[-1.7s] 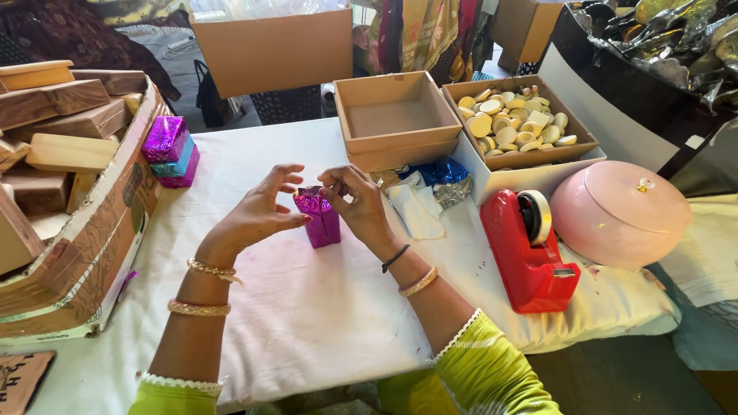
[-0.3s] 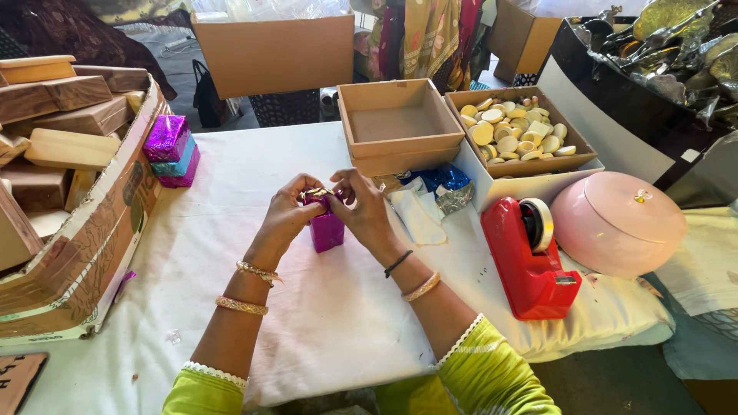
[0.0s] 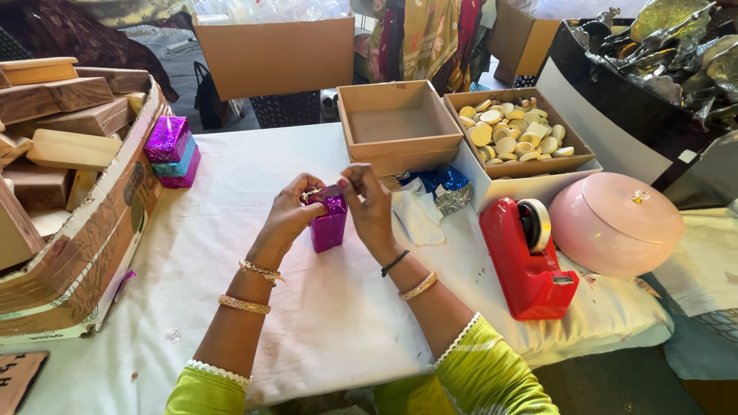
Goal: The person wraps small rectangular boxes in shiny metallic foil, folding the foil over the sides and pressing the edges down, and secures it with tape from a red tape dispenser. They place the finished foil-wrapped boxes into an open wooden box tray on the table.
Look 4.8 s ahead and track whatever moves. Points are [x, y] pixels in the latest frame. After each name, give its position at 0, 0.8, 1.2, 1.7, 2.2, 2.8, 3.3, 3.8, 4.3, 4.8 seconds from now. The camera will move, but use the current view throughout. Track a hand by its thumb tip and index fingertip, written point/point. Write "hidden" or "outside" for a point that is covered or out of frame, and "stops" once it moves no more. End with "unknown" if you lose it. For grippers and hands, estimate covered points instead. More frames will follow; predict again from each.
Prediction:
purple foil-wrapped box: [327, 221] [324, 223] [321, 222] [320, 220] [320, 220] [322, 218] [324, 211] [323, 210] [319, 207] [318, 205]
left hand: [324, 206]/[325, 194] [322, 197]/[323, 191] [304, 192]/[301, 186] [306, 205]/[298, 208] [299, 192]/[292, 198] [310, 204]/[304, 202] [331, 226]/[319, 199] [336, 238]/[322, 206] [335, 246]/[320, 209] [335, 246]/[320, 206]
right hand: [339, 179]/[344, 175] [339, 198]/[332, 190] [332, 209]/[320, 200] [329, 213]/[318, 205] [329, 211]/[319, 206] [330, 202]/[327, 194] [331, 200]/[331, 187] [338, 199]/[334, 169] [314, 196]/[306, 187] [317, 193]/[312, 181]

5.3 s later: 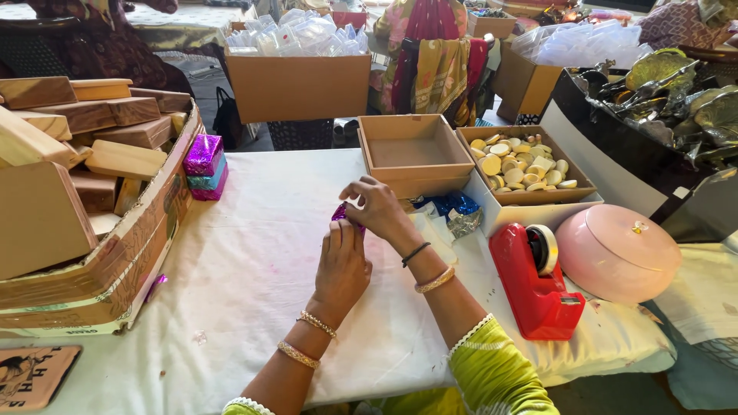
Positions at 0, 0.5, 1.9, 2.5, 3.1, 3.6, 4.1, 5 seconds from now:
purple foil-wrapped box: [347, 220] [349, 219] [350, 236] [351, 234] [352, 235] [352, 234] [348, 233] [345, 235]
left hand: [361, 258]/[352, 222] [359, 245]/[350, 221] [341, 211]/[342, 208] [345, 213]/[343, 204] [341, 220]/[339, 217] [346, 224]/[341, 214] [339, 220]/[342, 213] [334, 228]/[343, 216]
right hand: [346, 208]/[344, 199] [360, 201]/[362, 191] [352, 207]/[352, 201] [352, 208]/[352, 204] [353, 214]/[353, 209] [355, 213]/[353, 209] [357, 218]/[352, 211] [398, 229]/[393, 216]

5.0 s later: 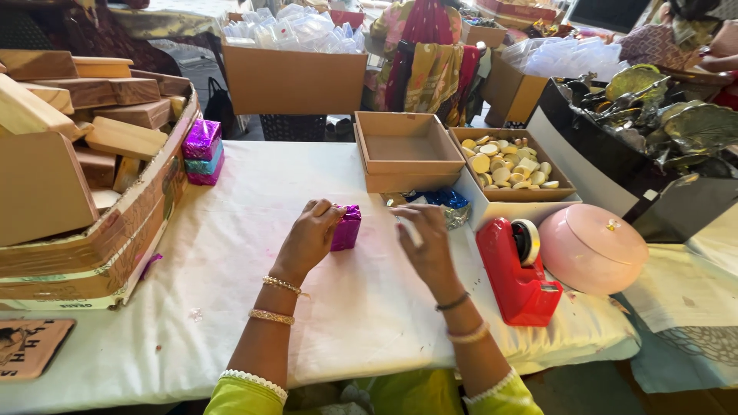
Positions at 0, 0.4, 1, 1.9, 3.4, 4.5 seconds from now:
right hand: [399, 224]/[395, 211] [551, 270]/[555, 259] [543, 276]/[546, 274] [553, 296]/[553, 296] [349, 209]/[357, 209] [365, 207]/[367, 207]

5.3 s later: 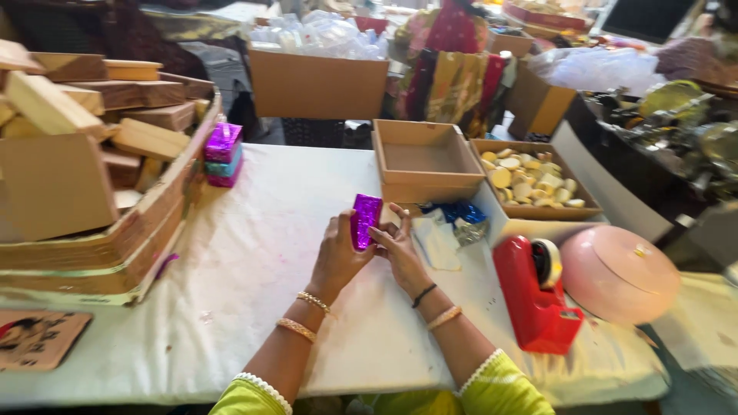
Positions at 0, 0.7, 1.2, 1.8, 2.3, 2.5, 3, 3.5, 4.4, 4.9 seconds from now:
purple foil-wrapped box: [366, 221] [264, 168] [253, 122] [239, 116] [246, 118] [268, 130] [259, 159] [260, 166] stops
left hand: [374, 244]/[354, 210] [268, 183]/[255, 161] [256, 132]/[242, 120] [244, 134]/[234, 120] [252, 136]/[240, 112] [275, 149]/[266, 126] [267, 172]/[262, 165] [256, 159]/[247, 138] [411, 186]/[405, 171] [411, 186]/[405, 181]
right hand: [374, 230]/[391, 206] [366, 236]/[363, 230] [364, 244]/[361, 238] [358, 247]/[358, 240] [358, 248]/[357, 241] [358, 247]/[357, 241] [358, 248]/[357, 241] [357, 248]/[357, 242] [348, 241]/[354, 248] [349, 244]/[357, 252]

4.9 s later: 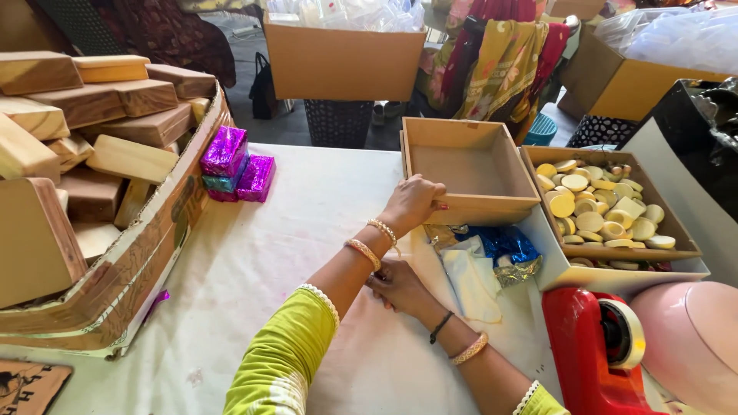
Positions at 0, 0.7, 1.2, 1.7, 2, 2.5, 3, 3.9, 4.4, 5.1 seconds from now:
purple foil-wrapped box: [224, 151] [224, 151] [224, 151] [224, 151] [236, 143] [271, 123] [332, 134] [341, 153] stops
blue foil-wrapped box: [224, 180] [224, 180] [224, 180] [224, 180] [224, 180] [224, 180] [224, 180] [224, 180] [234, 160] [291, 129]
open wooden box tray: [466, 164] [426, 107] [328, 160] [345, 173] stops
left hand: [442, 206]/[435, 199] [390, 163]/[367, 155] [298, 204]/[282, 198] [313, 211]/[300, 199] [261, 158]/[241, 135] [275, 140]/[251, 111] [328, 150]/[320, 132] [258, 147]/[250, 145] [254, 165]/[251, 149] [297, 142]/[282, 108]
right hand: [364, 278]/[374, 287] [366, 276]/[370, 281] [380, 255]/[383, 247] [380, 255]/[382, 249] [378, 257]/[379, 252] stops

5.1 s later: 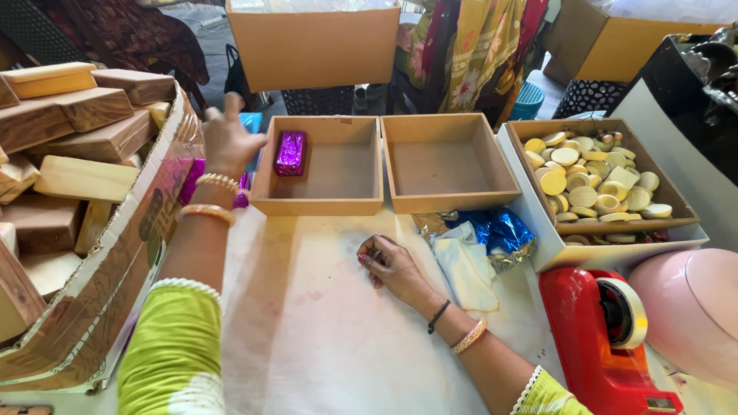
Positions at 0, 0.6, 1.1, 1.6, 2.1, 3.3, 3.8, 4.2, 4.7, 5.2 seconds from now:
purple foil-wrapped box: [240, 191] [240, 191] [240, 191] [232, 181] [283, 180] [306, 190] [298, 190] stops
blue foil-wrapped box: [248, 128] [296, 128] [285, 138] stops
purple foil-wrapped box: [194, 182] [194, 182] [194, 182] [194, 182] [194, 182] [194, 182] [199, 176] [202, 180] [203, 174] [232, 132]
left hand: [262, 141]/[239, 105] [301, 137]/[289, 111] [234, 180]/[231, 165] [236, 210]/[245, 149] [289, 198]/[294, 157] [330, 187]/[298, 182] [230, 179]/[214, 169] [230, 173]/[208, 149] [238, 170]/[209, 146] [242, 136]/[214, 115]

